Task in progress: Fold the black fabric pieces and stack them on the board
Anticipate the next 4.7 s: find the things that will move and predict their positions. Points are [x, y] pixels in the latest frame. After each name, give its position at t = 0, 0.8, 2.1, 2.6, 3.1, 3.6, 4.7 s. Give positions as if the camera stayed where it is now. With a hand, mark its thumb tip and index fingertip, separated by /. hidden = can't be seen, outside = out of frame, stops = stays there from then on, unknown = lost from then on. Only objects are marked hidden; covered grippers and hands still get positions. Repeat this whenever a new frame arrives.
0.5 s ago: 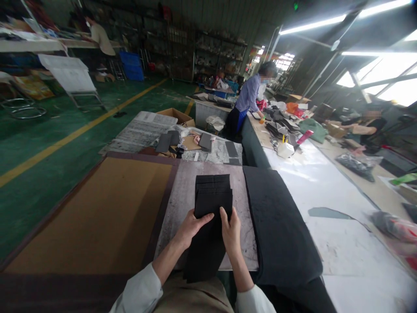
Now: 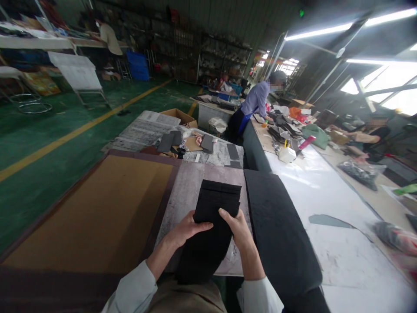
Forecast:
black fabric pieces: [210, 229] [203, 227] [176, 218] [178, 220] [175, 224] [177, 221] [182, 219]
right hand: [221, 209]/[218, 204] [224, 204]/[224, 196] [197, 188]/[196, 185] [199, 193]/[198, 188] [198, 194]/[197, 190] [194, 204]/[191, 199] [203, 200]/[194, 198]

